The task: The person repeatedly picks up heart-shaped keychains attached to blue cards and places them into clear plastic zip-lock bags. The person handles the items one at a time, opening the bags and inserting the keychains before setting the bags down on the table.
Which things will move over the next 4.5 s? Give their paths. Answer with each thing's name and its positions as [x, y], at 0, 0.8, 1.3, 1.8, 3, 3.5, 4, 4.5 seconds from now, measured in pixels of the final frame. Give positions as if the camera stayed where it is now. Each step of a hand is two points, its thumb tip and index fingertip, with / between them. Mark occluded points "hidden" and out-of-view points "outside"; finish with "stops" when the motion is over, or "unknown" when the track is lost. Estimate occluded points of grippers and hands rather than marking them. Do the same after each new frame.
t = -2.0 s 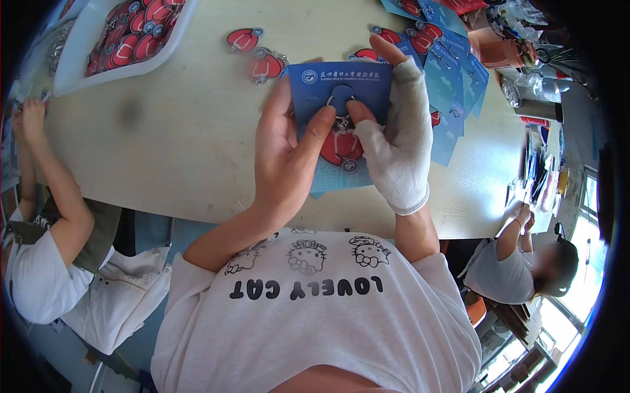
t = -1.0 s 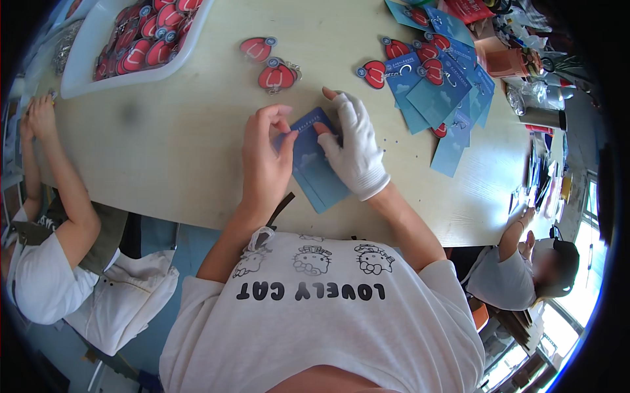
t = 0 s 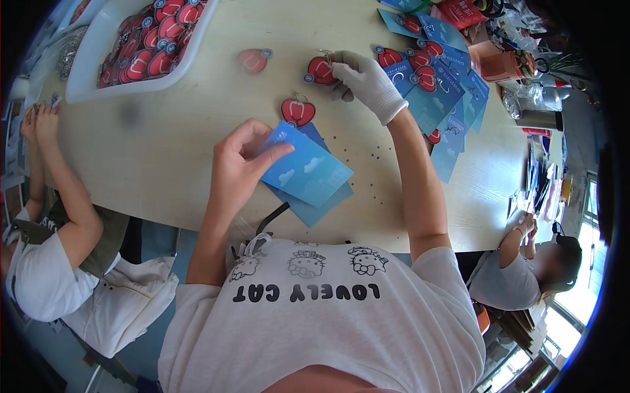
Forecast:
blue backing card: [303, 165] [290, 145] [340, 133] [348, 139] [337, 155] [428, 94] stops
red heart keychain: [321, 71] [338, 112] [335, 188] [329, 166] [336, 190] hidden hidden hidden
blue backing card: [317, 196] [317, 196] [317, 196] [317, 196] [317, 196] [313, 179] [270, 162] [259, 172]
red heart keychain: [253, 61] [253, 61] [253, 61] [253, 61] [253, 61] [253, 61] [253, 61] [292, 52]
left hand: [286, 145]/[275, 142] [278, 99]/[268, 114] [315, 124]/[298, 121] [319, 133]/[315, 114] [335, 151]/[319, 115] [292, 187]/[268, 152] [253, 157]/[246, 141] [237, 142]/[234, 132]
right hand: [335, 67]/[327, 64] [351, 114]/[344, 98] [351, 163]/[348, 139] [349, 132]/[349, 114] [359, 149]/[366, 86] [325, 108]/[324, 85] [308, 81]/[305, 63] [298, 48]/[289, 41]

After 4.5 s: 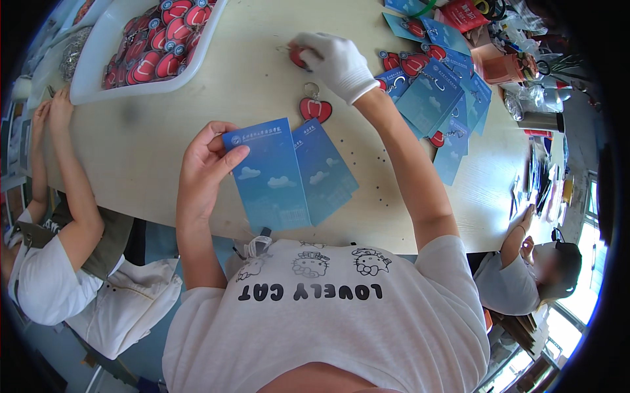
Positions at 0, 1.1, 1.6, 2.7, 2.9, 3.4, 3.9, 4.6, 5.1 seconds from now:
blue backing card: [268, 175] [308, 96] [334, 99] [416, 55] stops
red heart keychain: [298, 56] [324, 120] [337, 123] hidden hidden hidden hidden hidden hidden
blue backing card: [323, 169] [323, 169] [323, 169] [273, 150] [310, 132] [334, 126] [375, 122] [369, 77] [364, 47]
red heart keychain: [315, 109] hidden hidden [348, 131] [331, 159] [342, 150] [351, 140] [373, 67] [385, 24]
blue backing card: hidden hidden hidden [323, 185] [323, 185] [323, 185] [323, 185] [320, 165] [244, 119]
left hand: [246, 145]/[242, 135] [304, 99]/[297, 83] [324, 116]/[296, 76] [272, 119]/[253, 100] [310, 99]/[286, 81] [331, 118]/[327, 102] [338, 143]/[312, 100] [309, 160]/[299, 119] [222, 109]/[225, 100]
right hand: [304, 52]/[295, 45] [329, 106]/[333, 95] [350, 99]/[358, 66] [377, 128]/[367, 113] [359, 129]/[356, 112] [361, 118]/[370, 84] [388, 112]/[395, 59] outside outside

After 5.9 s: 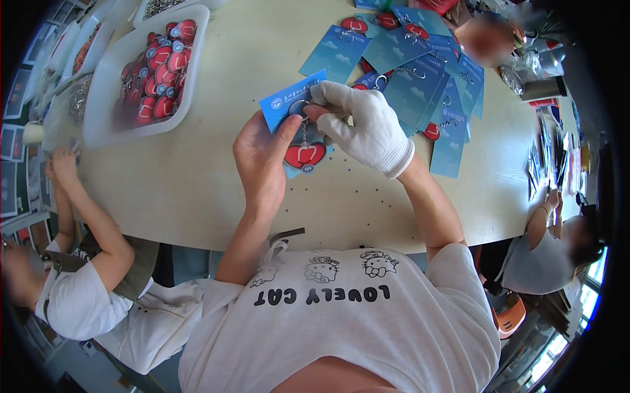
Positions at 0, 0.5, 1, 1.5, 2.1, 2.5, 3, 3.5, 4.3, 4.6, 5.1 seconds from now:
blue backing card: [298, 120] [314, 129] [442, 41] stops
red heart keychain: [305, 154] [326, 158] hidden hidden hidden hidden hidden hidden hidden hidden hidden
tiny blue paper scraps: [349, 182] [349, 182] [349, 182] [349, 182] [349, 182] [328, 177] [313, 244] [309, 242] hidden hidden hidden
left hand: [291, 115]/[291, 103] [295, 111]/[298, 95] [271, 122]/[245, 86] [351, 182]/[347, 139] [312, 272]/[322, 279] [330, 220]/[358, 231] [328, 231]/[353, 240] [315, 230]/[341, 236] [274, 246]/[260, 271] outside/[309, 37] unknown
right hand: [321, 115]/[319, 105] [324, 122]/[327, 91] [468, 67]/[476, 60] [412, 145]/[407, 131] [424, 173]/[423, 157] [354, 187]/[341, 177] [344, 103]/[331, 96] [318, 235]/[308, 222] [400, 176]/[384, 168] [429, 191]/[409, 184] [424, 214]/[414, 204]

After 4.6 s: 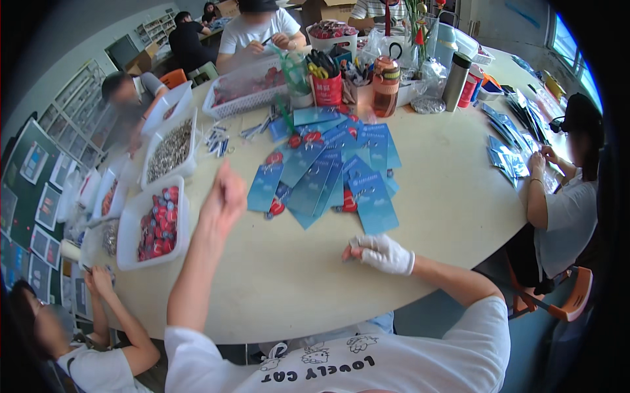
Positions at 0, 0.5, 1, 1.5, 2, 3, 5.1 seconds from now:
stack of clear plastic bags: hidden [369, 99] [369, 99] [369, 99] [357, 105] [296, 248] [291, 279]
left hand: [223, 159]/[220, 189] [275, 26]/[266, 42] [313, 54]/[303, 48] [317, 108]/[315, 104] [328, 132]/[316, 114] [273, 253]/[281, 241] [261, 233]/[260, 229]
right hand: [358, 252]/[349, 256] [366, 272]/[354, 269] [372, 262]/[360, 258] [391, 114]/[392, 115] [365, 115]/[374, 115] [357, 242]/[357, 241] [337, 254]/[344, 244]

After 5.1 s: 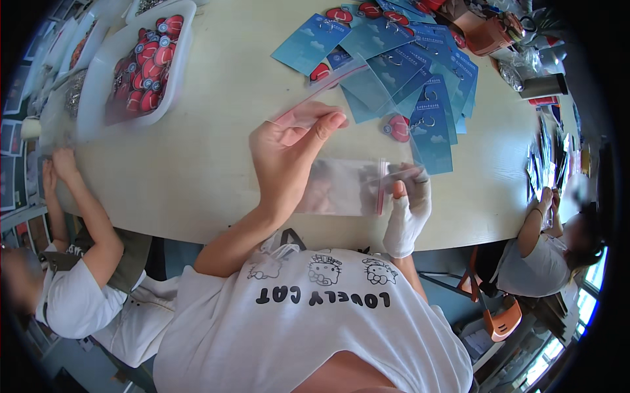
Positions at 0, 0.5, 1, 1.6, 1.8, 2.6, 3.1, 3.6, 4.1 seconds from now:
blue backing card: [374, 37] [374, 37] [374, 37] [374, 41] [410, 20] [383, 55] [440, 54] [430, 64] [437, 66]
red heart keychain: hidden hidden hidden hidden hidden [372, 72] [434, 54] [427, 62] [433, 75]
clear plastic bag: [335, 98] [359, 115] [324, 127] [262, 93] [268, 91] [367, 75] [374, 87] [369, 87] [369, 90]
left hand: [335, 119]/[333, 110] [353, 140]/[348, 123] [322, 149]/[317, 98] [263, 106]/[257, 111] [266, 110]/[263, 112] [347, 86]/[342, 84] [356, 105]/[351, 105] [354, 102]/[352, 103] [351, 107]/[349, 106]
right hand: [402, 180]/[406, 167] [412, 138]/[435, 98] [364, 131]/[363, 112] [405, 28]/[418, 32] [436, 4]/outside [427, 31]/[422, 27] [444, 71]/[440, 68] [451, 80]/[448, 84] [457, 84]/[452, 75]

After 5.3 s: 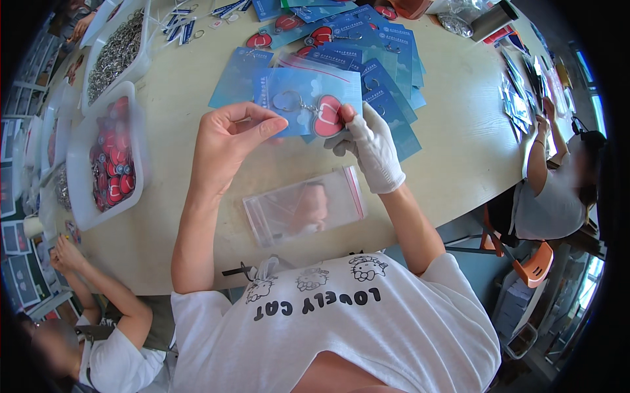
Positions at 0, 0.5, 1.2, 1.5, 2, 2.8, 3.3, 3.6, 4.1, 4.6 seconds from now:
blue backing card: [313, 88] [313, 88] [313, 88] [313, 88] [313, 88] [313, 88] [313, 88] [313, 88] [317, 83] [327, 55]
blue backing card: [308, 102] [368, 55] [353, 80] [341, 109] [305, 141] [292, 171] [451, 69] [436, 63] stops
red heart keychain: [328, 116] [389, 71] [381, 84] [369, 106] [324, 134] [305, 169] [454, 77] [436, 65] stops
clear plastic bag: [305, 98] [308, 108] [304, 111] [307, 126] [303, 145] [294, 168] [452, 72] [440, 68] stops
left hand: [279, 121]/[280, 119] [283, 139]/[282, 139] [291, 140]/[290, 138] [300, 148]/[300, 140] [315, 147]/[315, 136] [337, 134]/[329, 129] [241, 82]/[228, 69] [257, 70]/[230, 50] [320, 116]/[301, 62] [280, 42]/[278, 29]
right hand: [346, 106]/[339, 114] [407, 75]/[397, 73] [408, 86]/[398, 77] [392, 98]/[385, 89] [365, 113]/[355, 101] [360, 142]/[351, 132] [474, 101]/[474, 95] [461, 96]/[476, 99] [330, 74]/[348, 51] [360, 29]/[360, 10]

